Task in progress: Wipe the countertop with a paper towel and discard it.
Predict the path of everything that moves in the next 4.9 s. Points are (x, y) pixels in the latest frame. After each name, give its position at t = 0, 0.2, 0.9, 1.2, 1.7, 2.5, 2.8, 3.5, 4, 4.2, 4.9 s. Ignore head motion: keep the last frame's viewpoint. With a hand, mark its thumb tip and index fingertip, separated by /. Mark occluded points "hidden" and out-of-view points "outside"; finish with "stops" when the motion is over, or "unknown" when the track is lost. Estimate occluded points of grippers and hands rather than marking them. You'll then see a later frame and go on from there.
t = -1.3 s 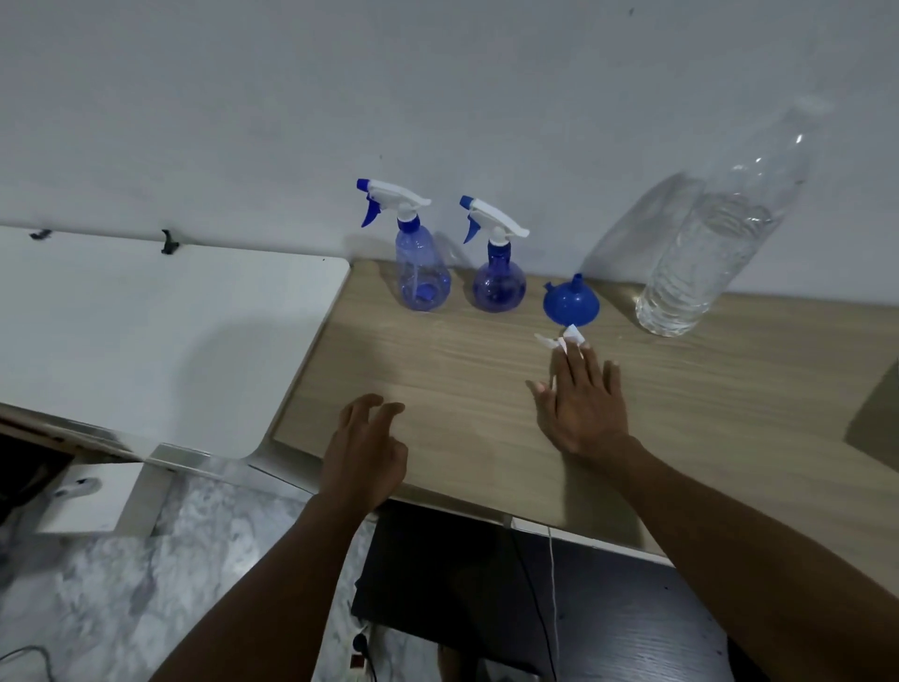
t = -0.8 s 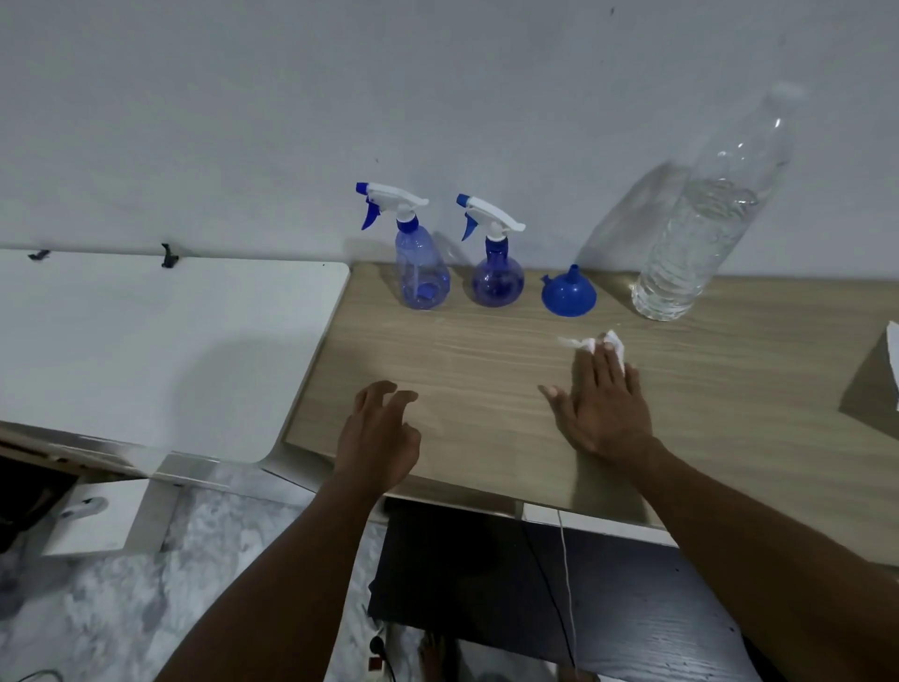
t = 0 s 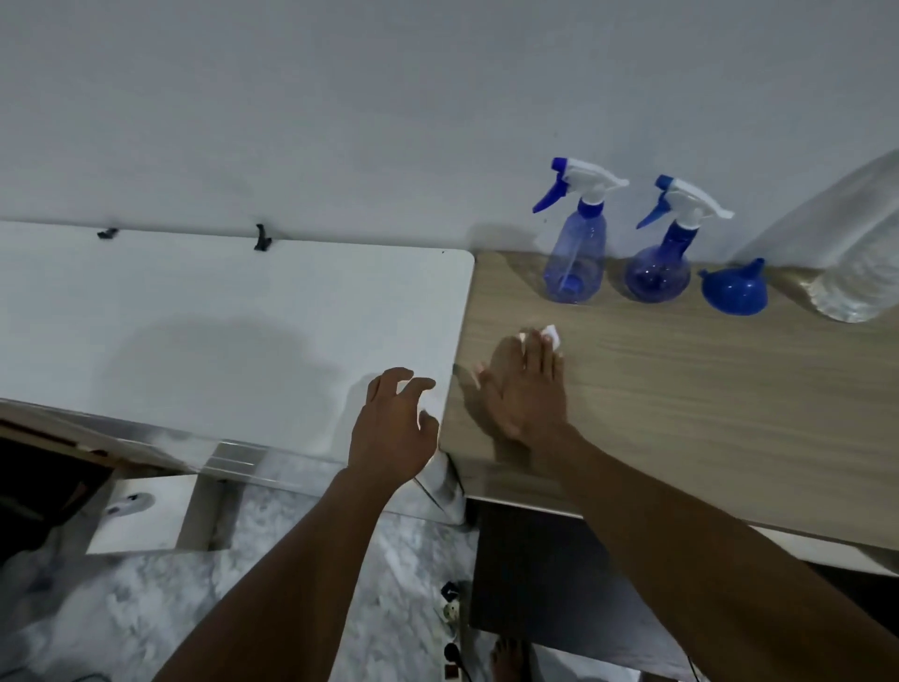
small crumpled white paper towel: (545, 337) (534, 338) (570, 396) (747, 404) outside (582, 403) (557, 428) (503, 461) (889, 533) outside outside
left hand: (423, 415)/(431, 384) (415, 415)/(423, 385) (484, 435)/(491, 406) (606, 446)/(608, 415) (743, 479)/(748, 446) (474, 506)/(484, 473) (442, 508)/(453, 476) (446, 503)/(454, 473) (709, 488)/(730, 455) (881, 515)/outside outside
right hand: (483, 363)/(522, 336) (482, 370)/(529, 339) (548, 471)/(565, 403) (718, 474)/(739, 406) outside (524, 456)/(567, 408) (556, 474)/(557, 417) (516, 464)/(514, 442) outside outside outside

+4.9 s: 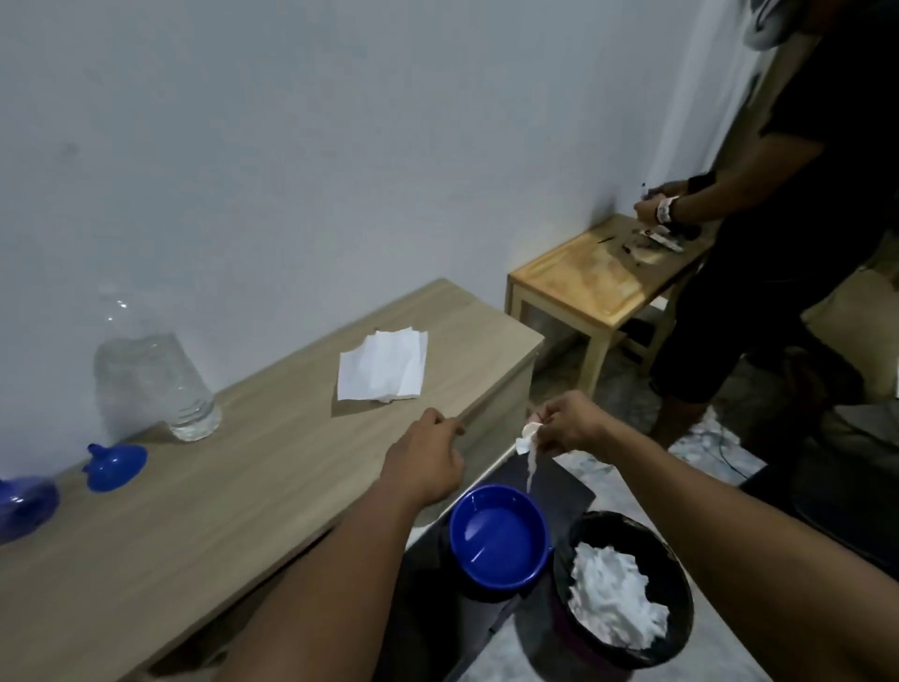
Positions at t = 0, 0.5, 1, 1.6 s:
small crumpled white paper towel: (528, 442) (640, 500) (699, 530) (663, 531)
left hand: (460, 447)/(463, 424) (576, 507)/(574, 488) (614, 532)/(608, 516) (608, 527)/(606, 498)
right hand: (537, 439)/(537, 436) (650, 497)/(658, 507) (705, 530)/(705, 530) (660, 530)/(676, 534)

